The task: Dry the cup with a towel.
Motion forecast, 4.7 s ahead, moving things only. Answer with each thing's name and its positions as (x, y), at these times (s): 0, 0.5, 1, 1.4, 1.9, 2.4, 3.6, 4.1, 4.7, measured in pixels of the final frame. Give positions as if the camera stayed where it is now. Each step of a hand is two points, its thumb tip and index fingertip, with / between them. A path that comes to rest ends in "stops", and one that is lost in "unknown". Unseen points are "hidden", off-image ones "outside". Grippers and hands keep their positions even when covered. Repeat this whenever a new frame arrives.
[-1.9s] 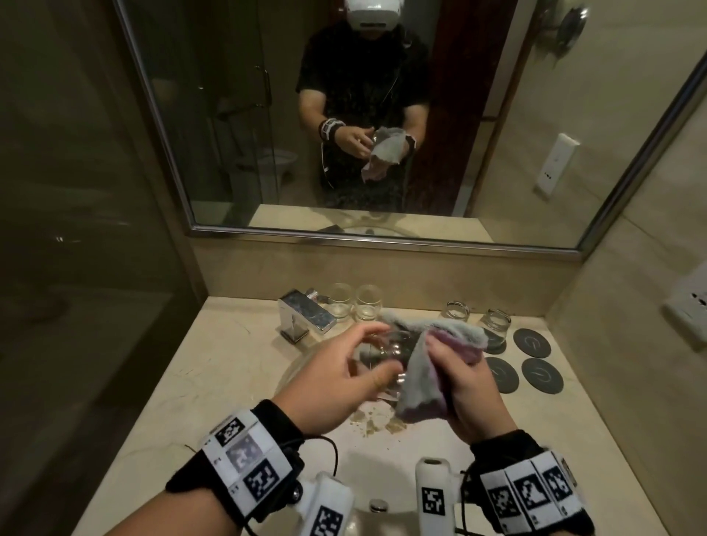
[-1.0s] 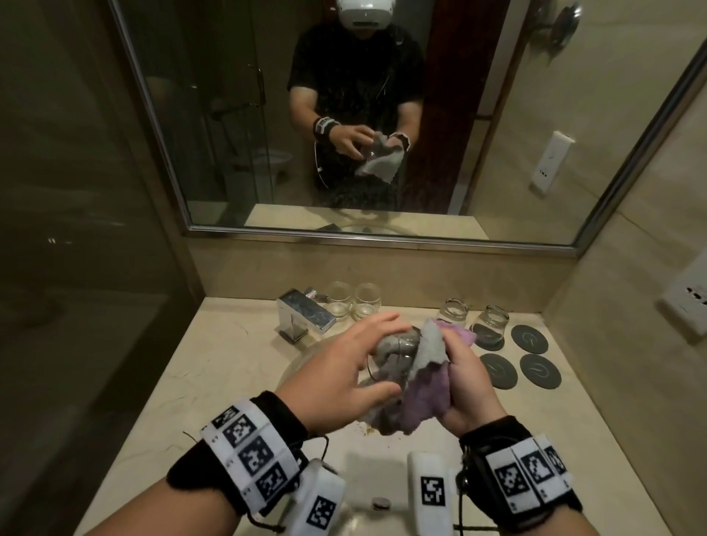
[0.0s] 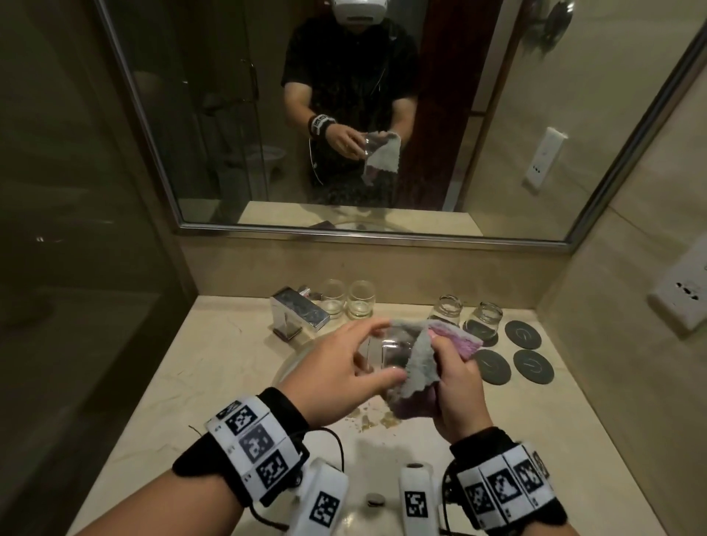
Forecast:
clear glass tumbler: (389, 354) (386, 348) (380, 355) (376, 356) (375, 356) (385, 352) (423, 350) (441, 322) (504, 350)
purple and grey towel: (425, 367) (415, 377) (413, 371) (408, 371) (411, 375) (416, 377) (455, 379) (449, 359) (508, 380)
left hand: (404, 373)/(397, 320) (399, 377)/(399, 312) (384, 360)/(364, 306) (385, 365)/(374, 311) (387, 382)/(382, 321) (399, 381)/(389, 308) (404, 345)/(408, 349) (414, 316)/(429, 334) (499, 332)/(491, 348)
right hand: (422, 331)/(403, 333) (420, 315)/(386, 330) (412, 325)/(393, 332) (407, 329)/(388, 334) (408, 325)/(388, 334) (418, 321)/(393, 330) (452, 331)/(436, 338) (437, 374)/(414, 353) (511, 331)/(504, 328)

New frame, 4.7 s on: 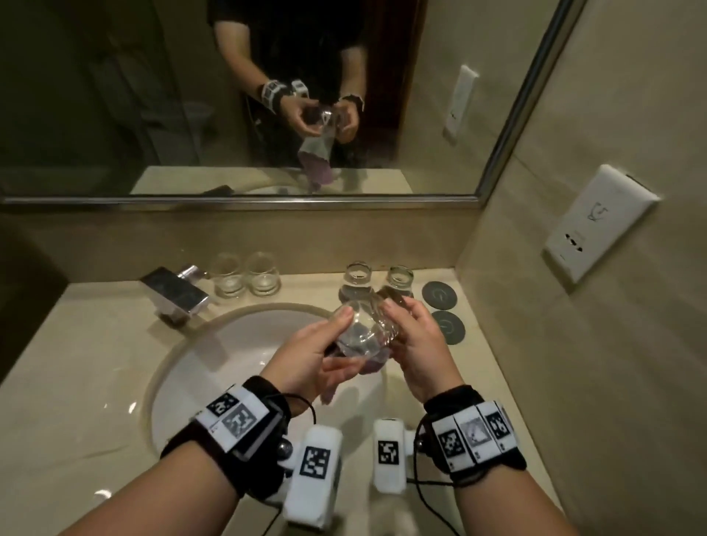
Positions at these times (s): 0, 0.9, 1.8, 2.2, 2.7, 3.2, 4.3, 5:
clear glass tumbler: (366, 328) (447, 284) stops
clear glass tumbler: (262, 273) (262, 273) (262, 273) (258, 272) (269, 279) (237, 261) (158, 297) (203, 299)
purple and grey towel: (370, 360) (360, 333) (300, 330) (208, 349) (156, 358) (167, 336) (180, 330) (273, 317)
left hand: (354, 309)/(363, 323) (342, 298)/(353, 313) (274, 297)/(289, 310) (170, 321)/(192, 332) (113, 333)/(141, 342) (130, 302)/(159, 313) (102, 285)/(162, 288) (165, 286)/(198, 296)
right hand: (381, 304)/(382, 300) (433, 278)/(457, 269) (355, 236)/(362, 229) (245, 293)/(252, 272) (268, 286)/(273, 290) (261, 276)/(251, 278) (223, 283)/(222, 306) (298, 264)/(283, 267)

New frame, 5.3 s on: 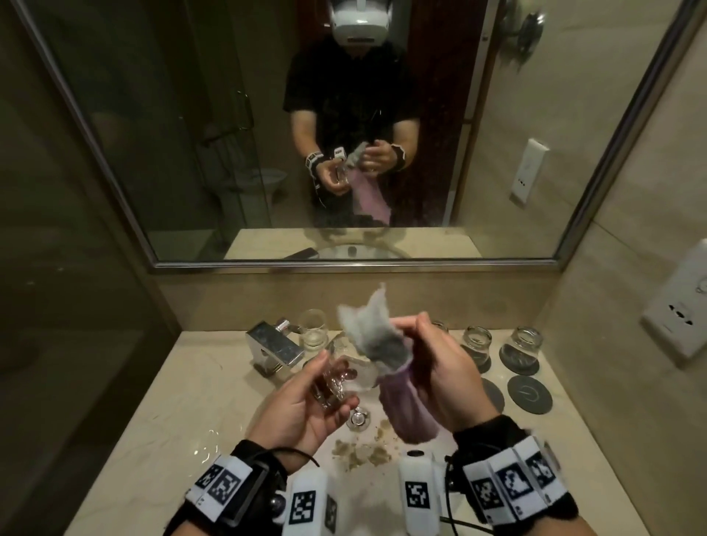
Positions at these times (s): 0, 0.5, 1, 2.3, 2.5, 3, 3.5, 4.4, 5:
clear glass tumbler: (342, 376) (396, 392) (431, 401) (400, 385) (404, 382) (403, 384) (414, 373) (415, 376) (421, 380)
purple and grey towel: (391, 362) (412, 394) (423, 447) (390, 416) (385, 425) (383, 422) (392, 408) (398, 406) (399, 427)
left hand: (329, 355)/(349, 362) (361, 372)/(376, 374) (398, 398)/(380, 368) (357, 365)/(358, 369) (371, 380)/(357, 344) (357, 362)/(359, 360) (378, 381)/(367, 344) (376, 380)/(364, 347) (375, 364)/(370, 343)
right hand: (423, 319)/(385, 326) (404, 428)/(386, 400) (432, 388)/(382, 375) (382, 408)/(373, 383) (394, 398)/(380, 373) (383, 411)/(380, 377) (397, 392)/(384, 373) (395, 393)/(390, 378) (406, 388)/(391, 369)

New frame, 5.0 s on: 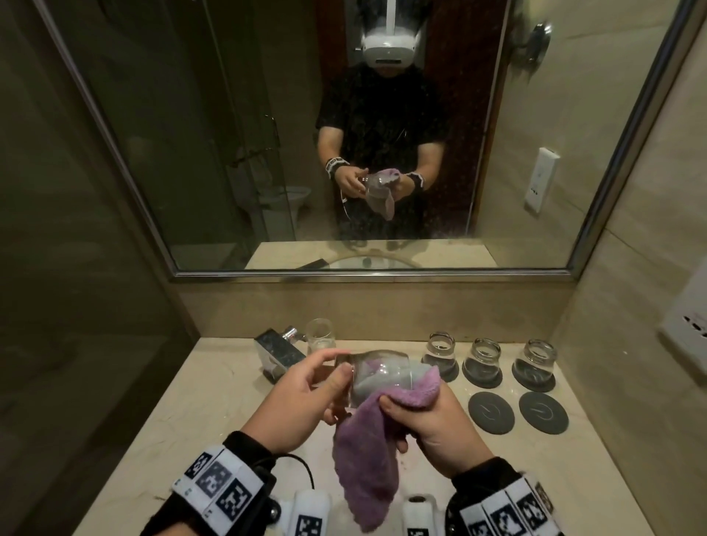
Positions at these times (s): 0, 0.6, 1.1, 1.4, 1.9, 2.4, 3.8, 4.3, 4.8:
clear glass tumbler: (376, 378) (381, 385) (381, 385) (381, 384) (379, 383) (381, 377) (380, 376) (362, 373) (370, 384)
purple and grey towel: (376, 431) (384, 434) (387, 420) (385, 427) (391, 423) (380, 423) (391, 420) (417, 390) (402, 444)
left hand: (353, 367)/(355, 347) (353, 380)/(356, 353) (362, 391)/(356, 358) (362, 378)/(358, 354) (371, 390)/(363, 344) (357, 363)/(352, 353) (366, 376)/(360, 346) (334, 372)/(336, 352) (376, 402)/(366, 358)
right hand: (383, 391)/(374, 373) (383, 402)/(374, 381) (399, 396)/(385, 391) (395, 399)/(385, 380) (407, 396)/(387, 391) (392, 374)/(382, 380) (399, 378)/(389, 377) (420, 410)/(398, 407) (384, 393)/(390, 364)

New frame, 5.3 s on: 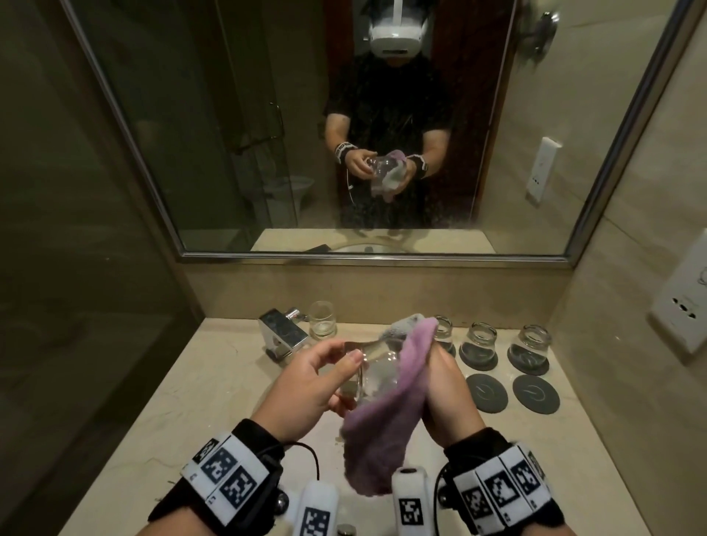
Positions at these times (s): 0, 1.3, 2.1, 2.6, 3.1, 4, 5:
clear glass tumbler: (373, 370) (365, 354) (353, 366) (364, 395) (343, 372) (356, 350) (366, 355)
purple and grey towel: (393, 411) (387, 410) (393, 395) (372, 365) (359, 359) (377, 368) (388, 394)
left hand: (358, 357)/(366, 349) (349, 350)/(349, 330) (336, 357)/(351, 351) (354, 377)/(370, 377) (333, 354)/(344, 340) (355, 339)/(356, 312) (359, 339)/(374, 327)
right hand: (416, 329)/(391, 345) (412, 333)/(378, 321) (388, 332)/(376, 316) (373, 324)/(367, 327) (372, 316)/(366, 317) (390, 323)/(371, 316) (399, 343)/(372, 331)

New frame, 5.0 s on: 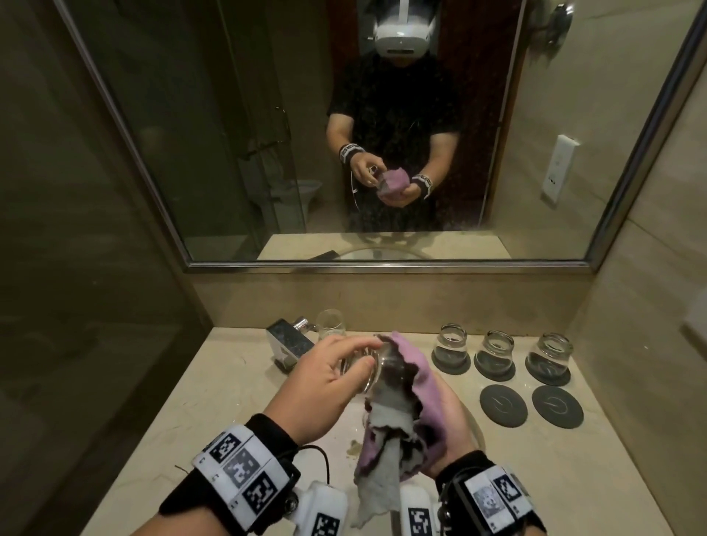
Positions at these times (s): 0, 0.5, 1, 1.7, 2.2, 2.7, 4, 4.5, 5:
purple and grey towel: (401, 414) (388, 417) (400, 413) (408, 394) (408, 404) (407, 387) (405, 401) (410, 395) (403, 396)
left hand: (370, 358)/(385, 345) (367, 371)/(383, 356) (386, 397)/(394, 360) (389, 377)/(379, 343) (386, 394)/(391, 348) (383, 359)/(377, 341) (391, 374)/(390, 341) (389, 393)/(386, 341) (384, 368)/(378, 332)
right hand: (412, 359)/(384, 346) (407, 348)/(359, 360) (413, 339)/(377, 348) (417, 345)/(412, 324) (418, 346)/(406, 328) (416, 341)/(415, 320) (414, 352)/(412, 328) (419, 349)/(419, 320) (414, 353)/(413, 325)

